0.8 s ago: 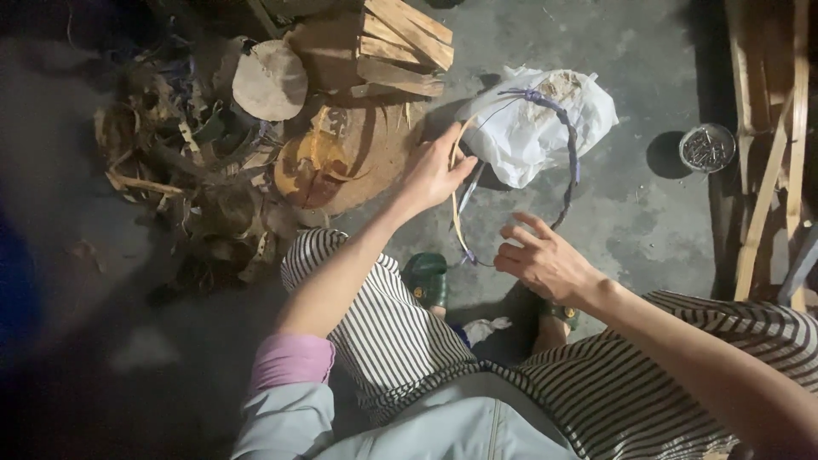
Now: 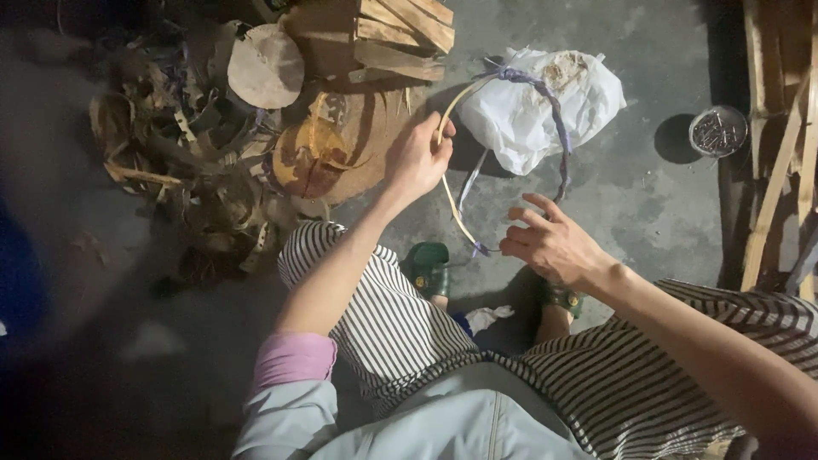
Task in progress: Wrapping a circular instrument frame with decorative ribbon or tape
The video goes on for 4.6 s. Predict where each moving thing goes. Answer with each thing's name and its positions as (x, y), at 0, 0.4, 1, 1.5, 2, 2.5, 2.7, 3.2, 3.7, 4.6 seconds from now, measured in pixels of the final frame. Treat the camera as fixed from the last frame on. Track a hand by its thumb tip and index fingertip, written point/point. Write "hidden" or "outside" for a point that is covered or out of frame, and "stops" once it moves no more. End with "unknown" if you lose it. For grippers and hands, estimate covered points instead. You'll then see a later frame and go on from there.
bamboo hoop partly wrapped in purple ribbon: (502, 162) (502, 157) (501, 153) (498, 155) (491, 156) (485, 144) (487, 138) (491, 124) (492, 130) (490, 170)
left hand: (446, 143)/(449, 138) (437, 143)/(444, 136) (434, 138)/(439, 132) (432, 143)/(438, 139) (427, 152)/(432, 146) (422, 143)/(425, 136) (423, 133)/(430, 121) (422, 123)/(432, 108) (423, 128)/(436, 109) (435, 146)/(441, 147)
right hand: (512, 245)/(509, 243) (520, 234)/(519, 235) (513, 233)/(523, 230) (513, 234)/(511, 226) (519, 229)/(515, 231) (518, 223)/(512, 217) (508, 224)/(508, 210) (519, 212)/(512, 199) (527, 217)/(519, 208) (500, 240)/(506, 234)

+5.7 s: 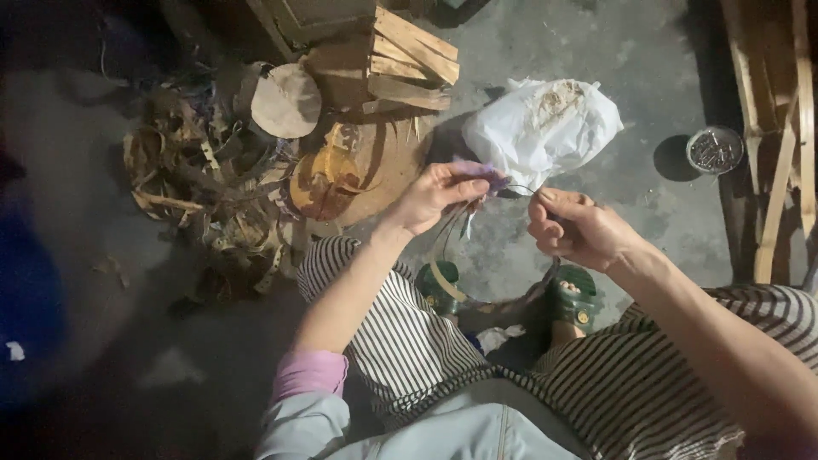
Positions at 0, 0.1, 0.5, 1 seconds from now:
bamboo hoop partly wrapped in purple ribbon: (496, 243) (499, 244) (512, 232) (521, 255)
left hand: (487, 181)/(495, 171) (481, 172)/(491, 175) (480, 179)/(484, 180) (490, 202)/(489, 206)
right hand: (541, 192)/(541, 220) (539, 191)/(538, 218) (512, 195)/(522, 227) (513, 201)/(527, 237)

